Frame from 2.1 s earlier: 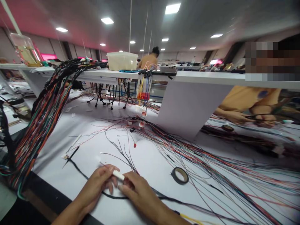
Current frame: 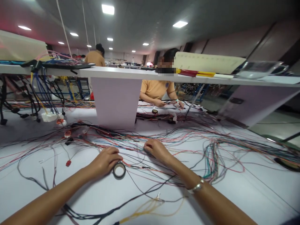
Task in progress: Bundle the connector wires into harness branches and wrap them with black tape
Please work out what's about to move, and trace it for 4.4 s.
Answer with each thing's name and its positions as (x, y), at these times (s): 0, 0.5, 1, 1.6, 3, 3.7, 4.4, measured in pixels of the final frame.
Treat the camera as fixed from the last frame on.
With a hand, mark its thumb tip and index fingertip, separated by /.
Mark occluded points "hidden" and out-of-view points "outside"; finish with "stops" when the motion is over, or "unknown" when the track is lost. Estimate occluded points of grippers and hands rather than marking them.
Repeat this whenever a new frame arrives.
long red wire: hidden hidden hidden (129, 151) (134, 142) (166, 161) (182, 132)
left hand: (118, 160)/(124, 159) (115, 162)/(123, 159) (115, 163)/(122, 160) (116, 162)/(122, 160) (116, 162)/(121, 160) (138, 149)/(141, 147) (163, 146)/(163, 143)
right hand: (146, 146)/(145, 150) (137, 149)/(142, 150) (143, 146)/(139, 147) (135, 149)/(132, 151) (135, 145)/(137, 147) (167, 158)/(169, 156) (199, 133)/(190, 128)

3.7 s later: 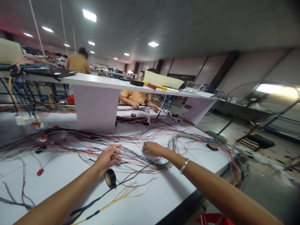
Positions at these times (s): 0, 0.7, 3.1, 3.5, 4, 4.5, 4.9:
long red wire: (141, 154) (150, 129) (18, 198) (25, 207) outside (27, 194) (15, 209)
left hand: (117, 146)/(120, 144) (137, 141)/(138, 139) outside outside outside outside outside
right hand: (141, 152)/(143, 150) (160, 128)/(155, 125) (89, 188)/(101, 189) (35, 180)/(41, 183) outside outside/(0, 170) outside

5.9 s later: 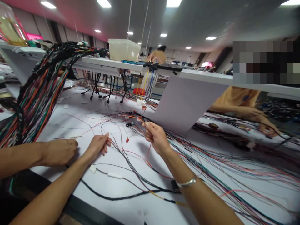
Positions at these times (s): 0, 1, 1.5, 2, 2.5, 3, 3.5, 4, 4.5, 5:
wire harness with white connector and sleeve: (114, 176) (114, 176) (114, 176) (114, 176) (114, 176) (114, 176) (111, 173) (107, 166) (107, 167) (104, 164)
long red wire: (148, 156) (149, 157) (146, 162) (141, 164) (120, 161) (107, 165) (136, 161) (139, 162) (140, 163) (139, 164)
left hand: (109, 134)/(110, 139) (152, 159)/(150, 152) (147, 156)/(145, 153) (128, 155)/(130, 152) (102, 139)/(106, 144) (95, 162)/(96, 166) (92, 156)/(96, 154) (95, 155)/(97, 154) (95, 155)/(97, 155) (96, 156)/(100, 155)
right hand: (146, 122)/(143, 126) (151, 124)/(147, 127) (137, 134)/(137, 136) unknown

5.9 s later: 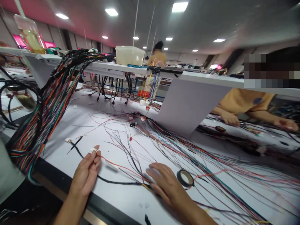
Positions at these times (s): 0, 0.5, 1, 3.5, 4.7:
black tape roll: (185, 179) (185, 179) (185, 179) (154, 145) (141, 158)
wire harness with white connector and sleeve: (111, 167) (119, 158) (131, 147) (143, 152) (139, 173)
long red wire: (123, 167) (122, 162) (136, 141) (145, 142) (145, 189)
left hand: (97, 153)/(97, 146) (112, 147)/(115, 144) (142, 143)/(142, 146) (143, 148)/(143, 157) (151, 154)/(150, 152)
right hand: (151, 181)/(143, 172) (126, 170)/(124, 179) (129, 130)/(139, 135) (152, 148)/(154, 156) (141, 164)/(145, 161)

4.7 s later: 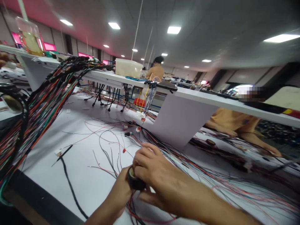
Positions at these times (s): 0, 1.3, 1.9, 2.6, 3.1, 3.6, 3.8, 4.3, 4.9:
black tape roll: (135, 179) hidden (124, 167) (139, 173) (150, 180) (151, 180) (152, 178) (144, 170) (146, 177)
wire harness with white connector and sleeve: (131, 191) (106, 158) (116, 165) (110, 169) (120, 166) (128, 165) (131, 165) (137, 169) (137, 172)
long red wire: (138, 218) hidden (122, 185) (122, 181) (123, 166) (131, 164) (133, 165) (139, 160) (140, 163)
left hand: (146, 173)/(145, 170) (114, 152)/(110, 162) (113, 161)/(119, 162) (115, 155)/(113, 156) (126, 167)/(129, 171) (136, 167)/(134, 174) (136, 169)/(134, 176) (136, 169)/(135, 180) (133, 165)/(133, 184)
right hand: (135, 185)/(139, 182) (100, 190)/(92, 185) (116, 162)/(116, 173) (141, 173)/(132, 162) (122, 180)/(122, 196) (157, 179)/(154, 180) (157, 183)/(153, 185) (145, 173)/(140, 175) (149, 180)/(143, 183)

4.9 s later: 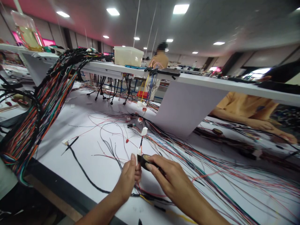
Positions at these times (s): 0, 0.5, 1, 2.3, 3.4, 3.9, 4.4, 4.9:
black tape roll: (147, 162) (146, 162) (147, 156) (148, 166) (148, 172) (158, 171) (156, 169) (134, 175)
wire harness with white connector and sleeve: (139, 158) (140, 160) (158, 180) (140, 163) (120, 160) (125, 165) (122, 163) (118, 169)
long red wire: (142, 151) (142, 151) (170, 199) (140, 190) (135, 180) (130, 171) (133, 182) (124, 171)
left hand: (135, 152)/(136, 169) (137, 155)/(139, 171) (153, 175)/(140, 189) (140, 164)/(141, 165) (130, 158)/(124, 158) (128, 156)/(127, 158) (133, 168)/(130, 170) (129, 177)/(127, 176)
right hand: (149, 164)/(144, 168) (147, 164)/(143, 166) (151, 158)/(141, 159) (143, 163)/(139, 167) (147, 170)/(143, 157) (134, 178)/(132, 182) (160, 176)/(158, 176) (136, 185)/(135, 186)

